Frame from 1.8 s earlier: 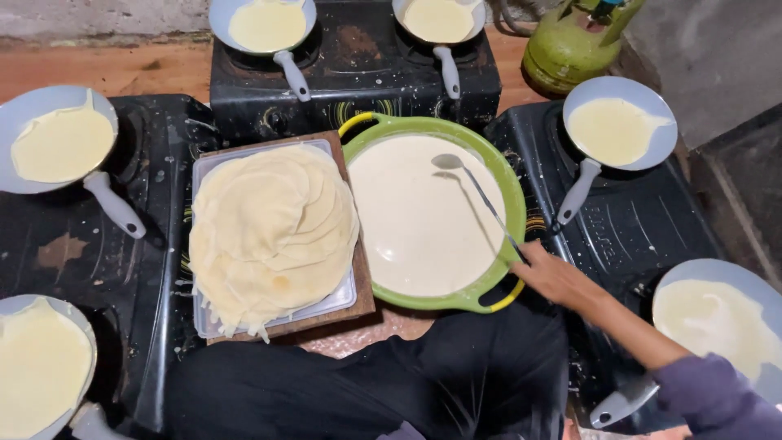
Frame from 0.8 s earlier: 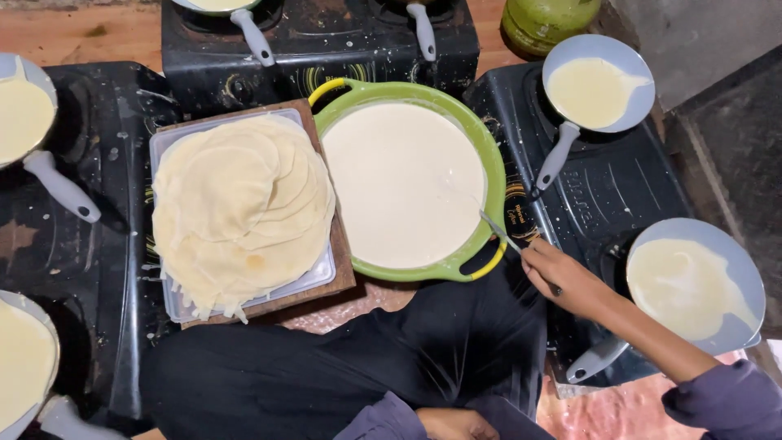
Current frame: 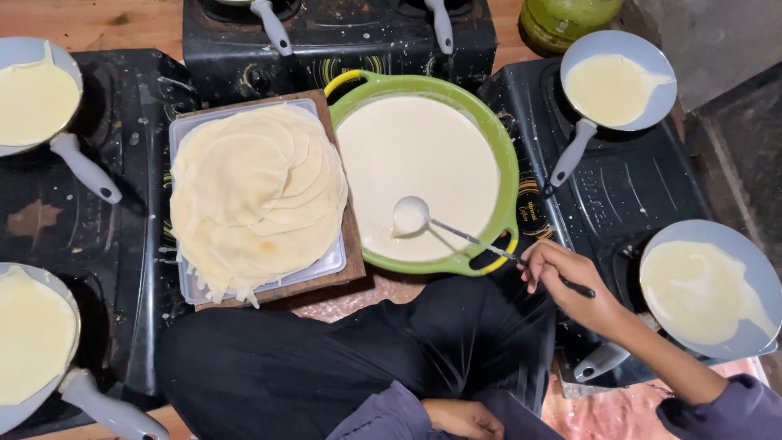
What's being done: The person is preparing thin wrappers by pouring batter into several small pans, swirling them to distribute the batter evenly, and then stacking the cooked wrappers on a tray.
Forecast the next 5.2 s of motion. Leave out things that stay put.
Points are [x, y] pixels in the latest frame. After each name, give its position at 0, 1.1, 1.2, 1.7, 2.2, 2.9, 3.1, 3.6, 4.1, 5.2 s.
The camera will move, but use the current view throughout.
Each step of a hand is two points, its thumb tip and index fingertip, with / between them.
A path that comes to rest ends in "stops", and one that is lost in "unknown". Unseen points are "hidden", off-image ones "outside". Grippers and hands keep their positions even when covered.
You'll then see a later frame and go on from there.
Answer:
long metal ladle with black handle: [486, 246] [485, 247] [483, 248] [498, 191] [512, 153] [474, 197] [447, 202] [428, 221] [481, 160] [448, 223]
right hand: [543, 266]/[537, 280] [531, 262]/[523, 270] [536, 262]/[528, 269] [540, 276]/[534, 282] [531, 280]/[526, 266] [485, 251]/[479, 248] [463, 251]/[456, 248] [472, 246]/[464, 253] [517, 241]/[506, 249] [483, 279]/[475, 287]

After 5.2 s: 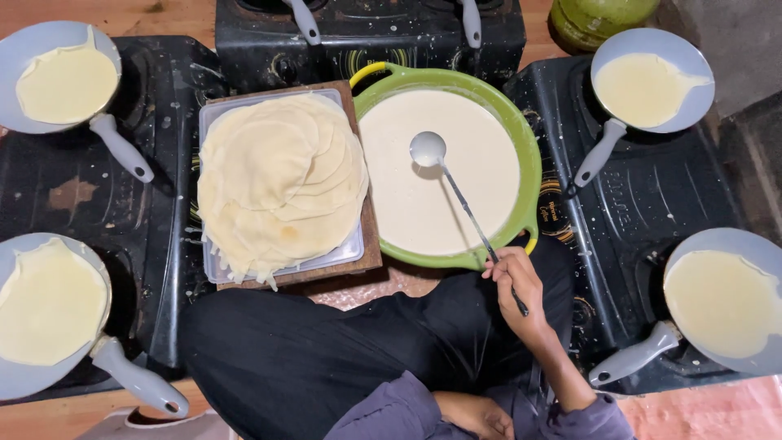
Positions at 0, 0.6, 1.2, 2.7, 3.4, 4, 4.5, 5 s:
long metal ladle with black handle: [470, 215] [470, 215] [477, 219] [493, 236] [430, 169] [497, 210] [437, 190] [484, 175]
left hand: outside outside outside [507, 434]/outside [495, 420]/[492, 432] [494, 423]/[498, 433] [489, 426]/[505, 434] [486, 427]/[497, 435]
right hand: [503, 273]/[495, 280] [502, 275]/[493, 281] [501, 263]/[494, 271] [517, 294]/[515, 293] [469, 188]/[464, 197] [526, 237]/[525, 241] [431, 222]/[436, 221] [490, 243]/[489, 237]

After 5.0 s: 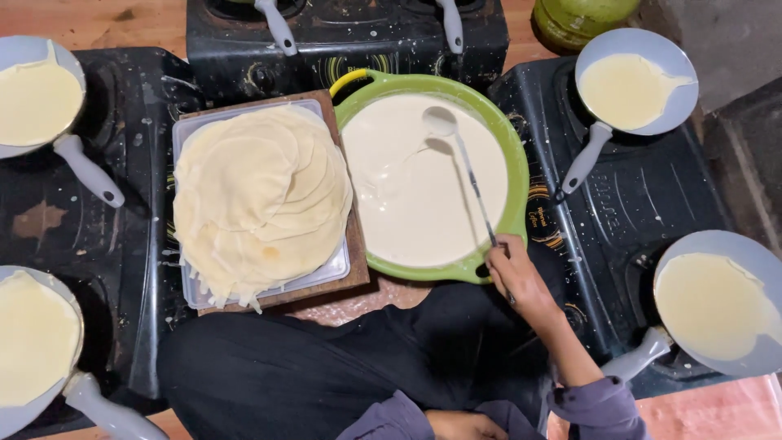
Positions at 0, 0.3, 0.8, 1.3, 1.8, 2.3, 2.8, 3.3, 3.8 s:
long metal ladle with black handle: [478, 196] [496, 205] [448, 262] [461, 234] [529, 149] [512, 200] [485, 231] [484, 227] [537, 183]
right hand: [486, 267]/[486, 260] [490, 251]/[492, 249] [458, 288]/[458, 288] [515, 266]/[506, 273] [574, 268]/[561, 274] [538, 267]/[529, 268] [498, 279]/[494, 277] [536, 277]/[530, 283] [569, 293]/[558, 293]

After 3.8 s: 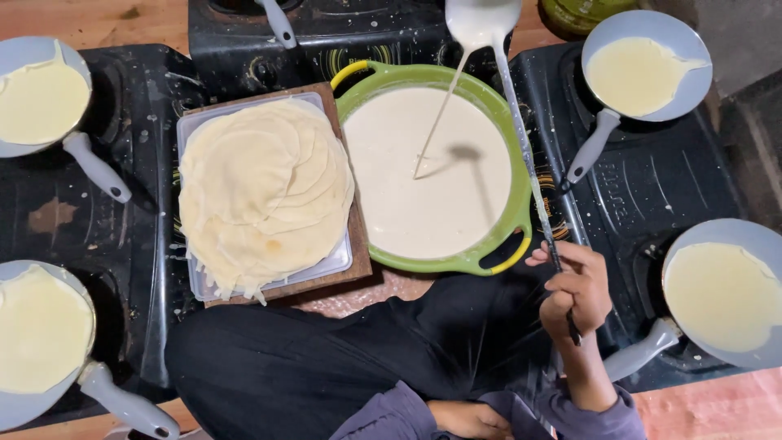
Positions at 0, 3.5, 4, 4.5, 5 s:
long metal ladle with black handle: [530, 169] [509, 220] [493, 235] [495, 271] [474, 278]
right hand: [562, 282]/[552, 282] [545, 253]/[530, 270] [538, 275]/[527, 292] [552, 316]/[546, 325] [520, 320]/[518, 331]

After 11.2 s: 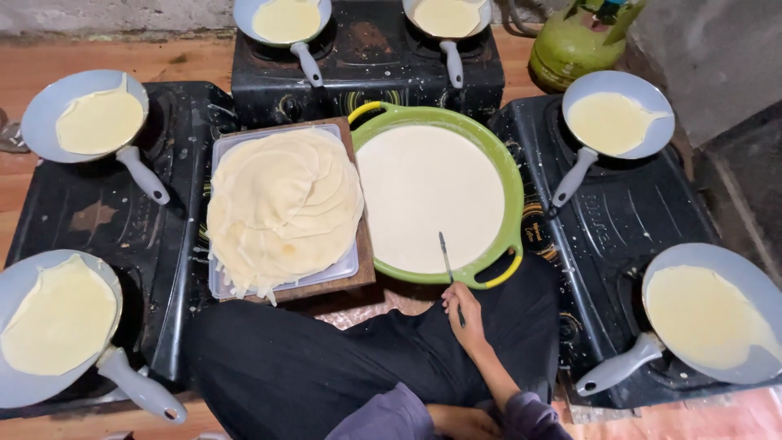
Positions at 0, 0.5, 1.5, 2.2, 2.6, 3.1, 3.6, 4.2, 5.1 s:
long metal ladle with black handle: [447, 262] [453, 266] [456, 269] [458, 268] [456, 270] [456, 269] [450, 256] [446, 252] [461, 244]
right hand: [453, 294]/[446, 300] [456, 319]/[451, 318] [449, 323]/[445, 321] [449, 322]/[446, 319] [450, 319]/[447, 316] [440, 329]/[444, 316] [454, 322]/[447, 310] [462, 316]/[466, 301] [473, 308]/[459, 312]

